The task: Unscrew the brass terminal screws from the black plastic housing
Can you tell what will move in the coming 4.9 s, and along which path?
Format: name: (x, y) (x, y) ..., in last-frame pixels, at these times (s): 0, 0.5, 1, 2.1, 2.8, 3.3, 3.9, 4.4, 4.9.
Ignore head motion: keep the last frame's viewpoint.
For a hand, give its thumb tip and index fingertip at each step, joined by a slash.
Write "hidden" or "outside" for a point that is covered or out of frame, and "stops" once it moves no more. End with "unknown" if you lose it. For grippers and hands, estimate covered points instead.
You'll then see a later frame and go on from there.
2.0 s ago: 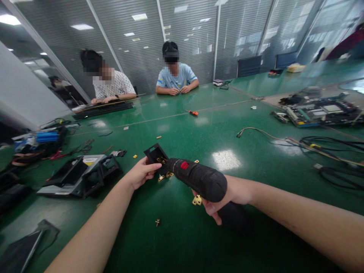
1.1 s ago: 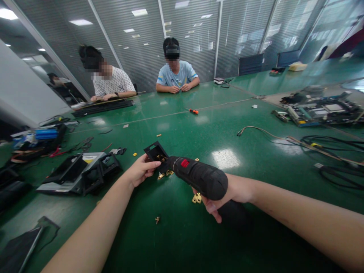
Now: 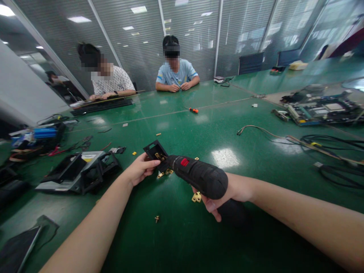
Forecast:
right hand: (208, 216)/(195, 195) (208, 216)/(196, 197) (208, 217)/(197, 198) (208, 218)/(197, 199) (207, 223)/(206, 206) (208, 223)/(194, 201) (208, 217)/(198, 197) (207, 217)/(195, 196) (210, 215)/(192, 192)

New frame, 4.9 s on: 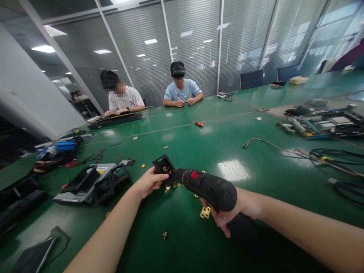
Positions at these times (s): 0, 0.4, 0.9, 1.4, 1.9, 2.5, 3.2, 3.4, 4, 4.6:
black cordless drill: (210, 189) (206, 196) (212, 187) (205, 194) (211, 186) (213, 183) (212, 182) (212, 184) stops
right hand: (221, 231)/(201, 206) (216, 242)/(203, 214) (217, 224)/(202, 205) (214, 237)/(198, 208) (216, 225)/(201, 206) (218, 220)/(207, 203) (219, 220)/(206, 203) (218, 220)/(207, 204) (217, 222)/(206, 204) (216, 224)/(207, 206)

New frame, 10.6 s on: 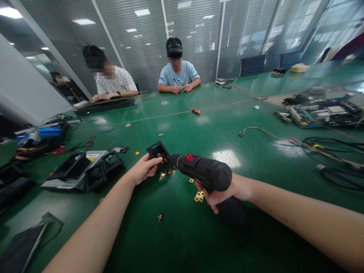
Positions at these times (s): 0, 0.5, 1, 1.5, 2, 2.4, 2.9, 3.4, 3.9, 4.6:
right hand: (210, 209)/(199, 191) (210, 210)/(196, 188) (210, 209)/(192, 186) (210, 209)/(196, 192) (210, 211)/(200, 192) (210, 211)/(198, 191) stops

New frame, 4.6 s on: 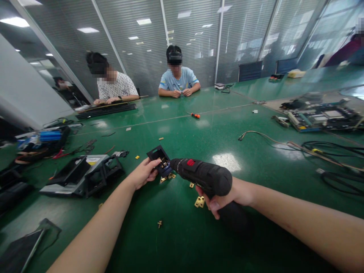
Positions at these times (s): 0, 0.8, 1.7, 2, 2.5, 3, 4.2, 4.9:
left hand: (162, 160)/(159, 162) (162, 160)/(158, 163) (162, 161)/(158, 163) (162, 161)/(158, 163) (162, 161)/(159, 163) (164, 166)/(159, 163) (164, 166)/(160, 163) (170, 164)/(164, 159)

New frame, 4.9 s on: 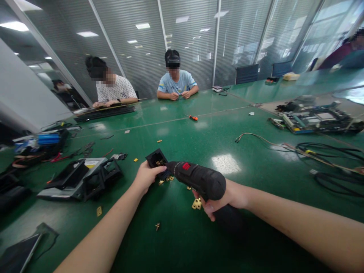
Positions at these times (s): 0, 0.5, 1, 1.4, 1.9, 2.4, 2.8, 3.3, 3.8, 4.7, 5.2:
black cordless drill: (201, 180) (215, 177) (220, 163) (218, 160) (217, 161) (217, 160) (217, 160) stops
black plastic housing: (158, 163) (150, 162) (155, 164) (163, 165) (167, 178) (151, 201) (157, 194) (159, 190) (161, 180) (164, 166) (153, 159)
brass two-hole plate: hidden hidden hidden hidden hidden hidden (155, 193) (156, 190) (220, 244) stops
left hand: (168, 167)/(162, 162) (157, 166)/(151, 158) (160, 169)/(156, 162) (156, 170)/(158, 163) (157, 183)/(160, 180) (138, 210)/(146, 206) (150, 201)/(162, 191) (151, 200)/(162, 190) unknown
right hand: (205, 217)/(196, 199) (221, 214)/(197, 194) (221, 181)/(205, 176) (217, 175)/(206, 174) (215, 173)/(206, 172) (216, 172)/(207, 172) (217, 172)/(207, 173) (216, 172)/(206, 172) (217, 171)/(207, 172) (216, 168)/(205, 171) (216, 168)/(205, 171)

